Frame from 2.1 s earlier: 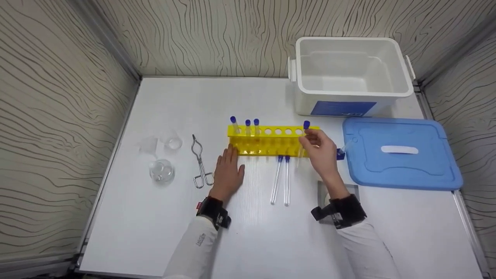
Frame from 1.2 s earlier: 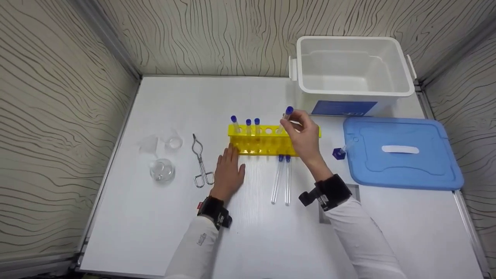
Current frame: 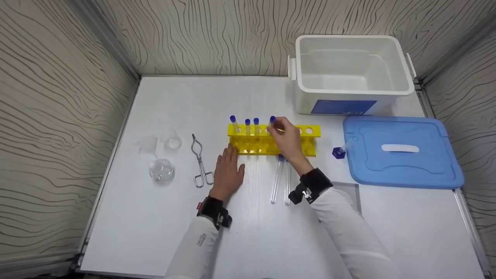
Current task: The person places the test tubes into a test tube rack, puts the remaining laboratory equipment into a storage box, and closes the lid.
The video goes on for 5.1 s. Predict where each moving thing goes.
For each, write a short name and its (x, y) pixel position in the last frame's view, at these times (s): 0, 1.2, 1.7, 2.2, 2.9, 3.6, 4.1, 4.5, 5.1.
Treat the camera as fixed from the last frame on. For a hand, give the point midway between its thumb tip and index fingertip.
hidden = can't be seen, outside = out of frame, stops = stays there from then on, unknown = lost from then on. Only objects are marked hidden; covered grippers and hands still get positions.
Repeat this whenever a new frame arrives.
clear test tube with blue cap: (288, 181) (288, 181) (288, 181) (288, 181) (288, 181) (287, 180) (293, 180) (294, 178) (295, 166)
right hand: (275, 131) (279, 134) (290, 137) (296, 156) (295, 167) (292, 170) (295, 171) (295, 169) (295, 160)

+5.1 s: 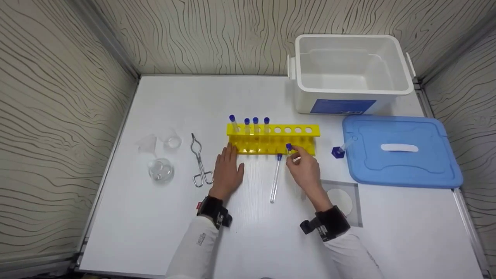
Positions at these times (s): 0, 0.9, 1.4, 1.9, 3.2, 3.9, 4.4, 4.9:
clear test tube with blue cap: (295, 165) (298, 132) (292, 118) (285, 120) (280, 134) stops
right hand: (295, 159) (305, 127) (301, 117) (293, 120) (286, 130) (294, 132) (297, 145) (293, 161)

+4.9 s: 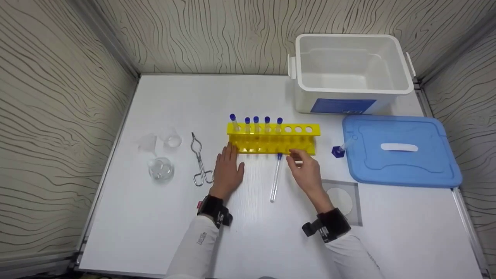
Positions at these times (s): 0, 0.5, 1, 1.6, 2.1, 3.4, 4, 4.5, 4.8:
clear test tube with blue cap: (276, 177) (276, 177) (276, 178) (283, 179) (286, 175) (290, 153) (295, 133) (296, 124) (294, 119)
right hand: (294, 161) (288, 168) (284, 167) (284, 170) (286, 169) (292, 149) (303, 129) (305, 121) (303, 117)

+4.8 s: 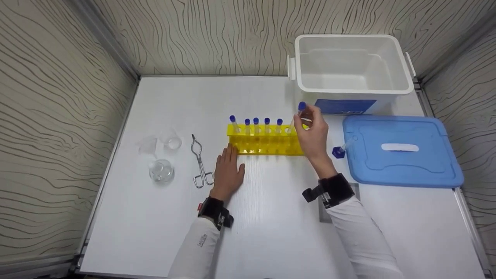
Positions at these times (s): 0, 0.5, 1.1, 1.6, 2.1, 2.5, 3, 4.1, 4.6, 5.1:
clear test tube with blue cap: (295, 120) (291, 122) (289, 129) (288, 132) (288, 133) stops
right hand: (303, 118) (300, 122) (297, 129) (297, 131) (298, 132) (300, 134) (311, 136) (321, 143) (318, 144) (310, 142)

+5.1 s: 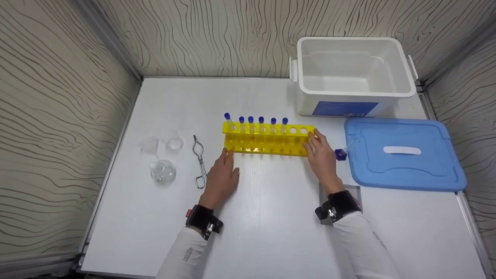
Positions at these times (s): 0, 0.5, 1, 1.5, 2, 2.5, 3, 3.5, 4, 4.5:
yellow test tube rack: (268, 139) (256, 135) (242, 132) (230, 130) (219, 130) (220, 129) (220, 130) (218, 124) (211, 121) (200, 120)
left hand: (241, 165) (241, 165) (241, 164) (238, 160) (247, 151) (264, 142) (264, 140) (262, 135) (253, 131) (242, 128)
right hand: (311, 144) (298, 141) (283, 139) (270, 139) (263, 140) (280, 141) (297, 134) (308, 126) (324, 118) (343, 109)

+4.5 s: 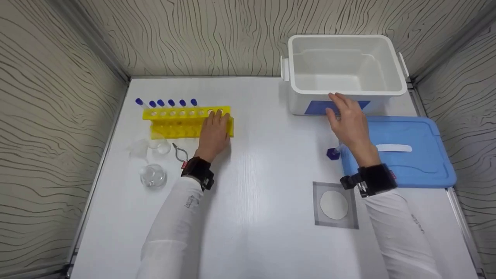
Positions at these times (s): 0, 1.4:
yellow test tube rack: (190, 122) (165, 124)
left hand: (234, 129) (209, 129)
right hand: (335, 109) (384, 98)

